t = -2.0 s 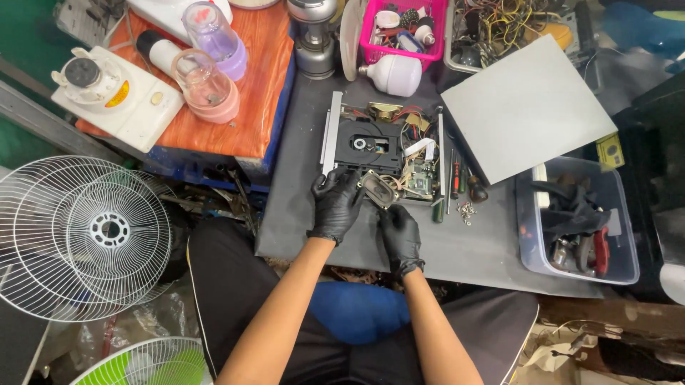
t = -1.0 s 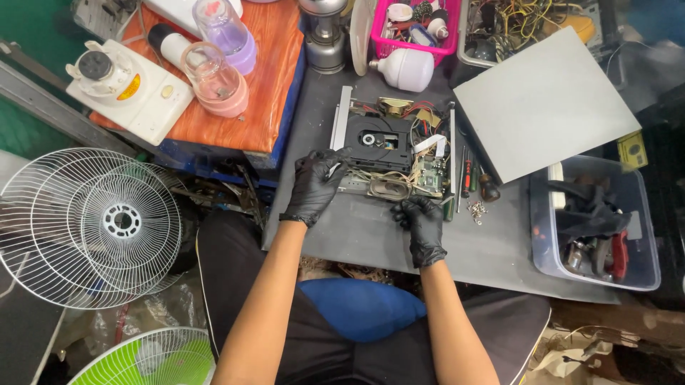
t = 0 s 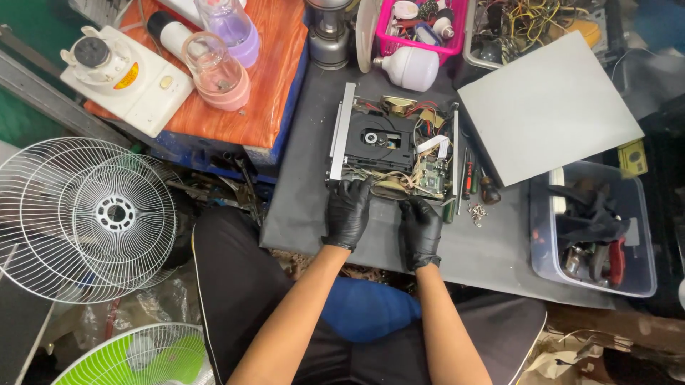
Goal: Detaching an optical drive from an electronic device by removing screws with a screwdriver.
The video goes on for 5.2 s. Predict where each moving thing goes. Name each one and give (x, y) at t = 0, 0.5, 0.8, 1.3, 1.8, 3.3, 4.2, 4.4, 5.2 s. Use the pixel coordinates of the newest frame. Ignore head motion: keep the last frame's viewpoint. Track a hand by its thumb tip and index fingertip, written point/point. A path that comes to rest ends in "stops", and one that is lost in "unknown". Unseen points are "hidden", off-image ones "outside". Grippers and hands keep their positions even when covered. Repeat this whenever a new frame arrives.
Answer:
left hand: (367, 199)/(371, 180) (369, 198)/(368, 192) (368, 197)/(368, 191) (374, 194)/(374, 187) (452, 229)/(457, 214) (463, 226)/(468, 205) (464, 220)/(473, 204) (464, 209)/(471, 197) (397, 214)/(396, 209)
right hand: (406, 201)/(405, 197) (404, 200)/(412, 206) (407, 199)/(413, 206) (407, 197)/(410, 203) (472, 210)/(473, 204) (483, 206)/(484, 203) (489, 205)/(491, 203) (492, 195)/(495, 194) (401, 218)/(399, 214)

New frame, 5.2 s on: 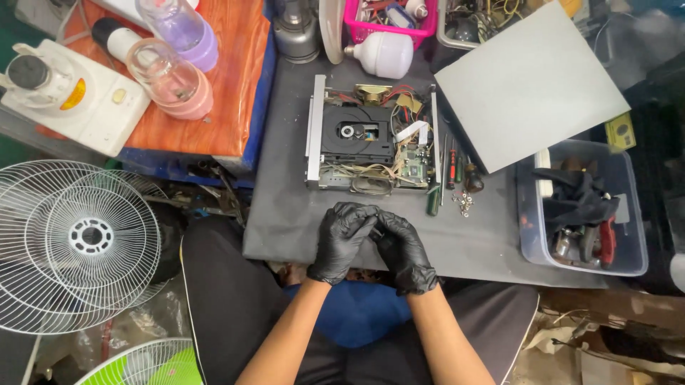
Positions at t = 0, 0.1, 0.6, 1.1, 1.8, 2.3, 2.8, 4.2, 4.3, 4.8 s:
green-handled screwdriver: (435, 196) (435, 196) (435, 196) (440, 185) (423, 196) (368, 221) (369, 221) (361, 226) stops
left hand: (376, 216)/(373, 212) (375, 218)/(371, 215) (352, 215)/(348, 216) (345, 211)/(342, 207) (341, 207)/(340, 203) (327, 204)/(327, 202) (329, 204)/(329, 202) (321, 216)/(324, 213) (318, 216)/(322, 213) (314, 216)/(316, 213)
right hand: (382, 218)/(381, 214) (379, 218)/(377, 212) (411, 199)/(409, 195) (431, 198)/(436, 196) (420, 209)/(421, 195) (375, 231)/(372, 225) (374, 230)/(369, 224) (362, 237)/(363, 227) (359, 236)/(360, 228) (353, 233)/(356, 226)

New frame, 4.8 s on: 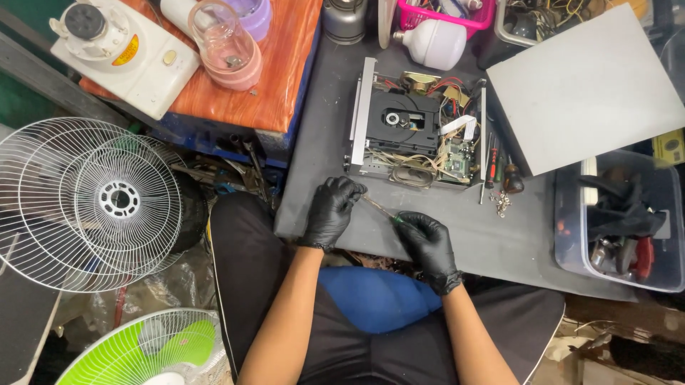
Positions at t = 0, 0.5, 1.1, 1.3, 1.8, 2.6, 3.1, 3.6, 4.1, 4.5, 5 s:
green-handled screwdriver: (391, 215) (389, 214) (389, 208) (387, 206) (384, 205) (382, 206) (378, 206) (375, 207) (367, 208) stops
small screw: (362, 195) (364, 195) (365, 183) (363, 180) stops
left hand: (354, 202)/(358, 199) (351, 196)/(352, 189) (361, 177)/(346, 153) (361, 178)/(348, 149) (362, 177)/(350, 156) stops
right hand: (393, 223)/(396, 216) (394, 223)/(395, 218) (394, 217)/(398, 209) (392, 217)/(397, 208) (390, 213)/(393, 206) (388, 213)/(391, 206) (388, 214)/(381, 210) (386, 215)/(374, 214) (377, 221)/(365, 218) (367, 221)/(365, 222) (362, 217)/(361, 218)

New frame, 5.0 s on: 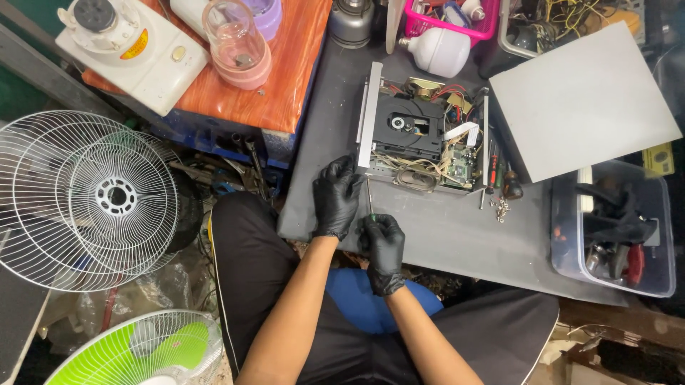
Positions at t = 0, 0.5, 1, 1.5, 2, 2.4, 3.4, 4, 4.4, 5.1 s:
left hand: (365, 178)/(357, 159) (365, 175)/(358, 156) (363, 182)/(356, 166) (374, 199)/(370, 199) (367, 161)/(363, 139) (371, 167)/(372, 147) stops

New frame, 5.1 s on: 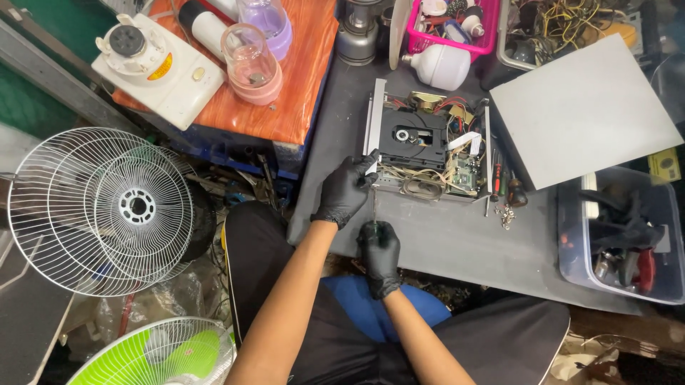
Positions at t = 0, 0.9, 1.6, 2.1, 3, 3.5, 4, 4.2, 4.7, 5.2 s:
left hand: (375, 178)/(379, 162) (375, 177)/(378, 162) (375, 179)/(377, 162) (375, 179)/(377, 160) (375, 177)/(377, 162) (376, 179)/(377, 163) (375, 179)/(378, 162) (376, 179)/(377, 165) (375, 179)/(376, 164) (358, 191)/(346, 185)

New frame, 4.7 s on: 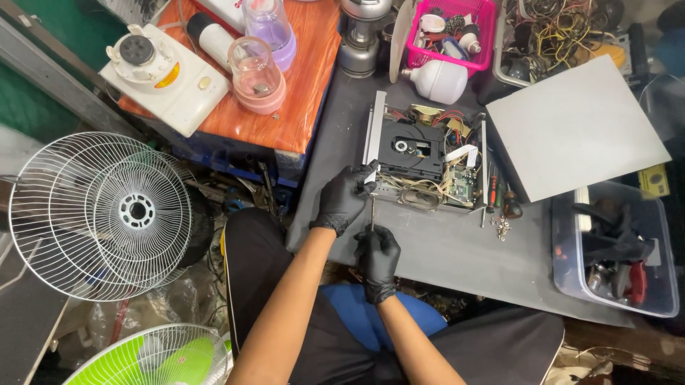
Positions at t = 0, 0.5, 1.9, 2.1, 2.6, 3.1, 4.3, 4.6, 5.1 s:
green-handled screwdriver: (372, 224) (373, 225) (368, 236) (368, 236) (369, 237) (373, 234) (371, 226) stops
left hand: (375, 187)/(376, 173) (358, 198)/(346, 193) (377, 208)/(372, 211) (375, 206)/(371, 210) (377, 207)/(373, 210) (378, 205)/(374, 206) (380, 163)/(364, 168) stops
right hand: (369, 231)/(367, 229) (364, 234)/(371, 229) (367, 245)/(368, 240) (364, 246)/(366, 240) (359, 252)/(368, 241) (366, 249)/(373, 236) (368, 238)/(364, 236) (357, 240)/(363, 238) (370, 233)/(361, 239)

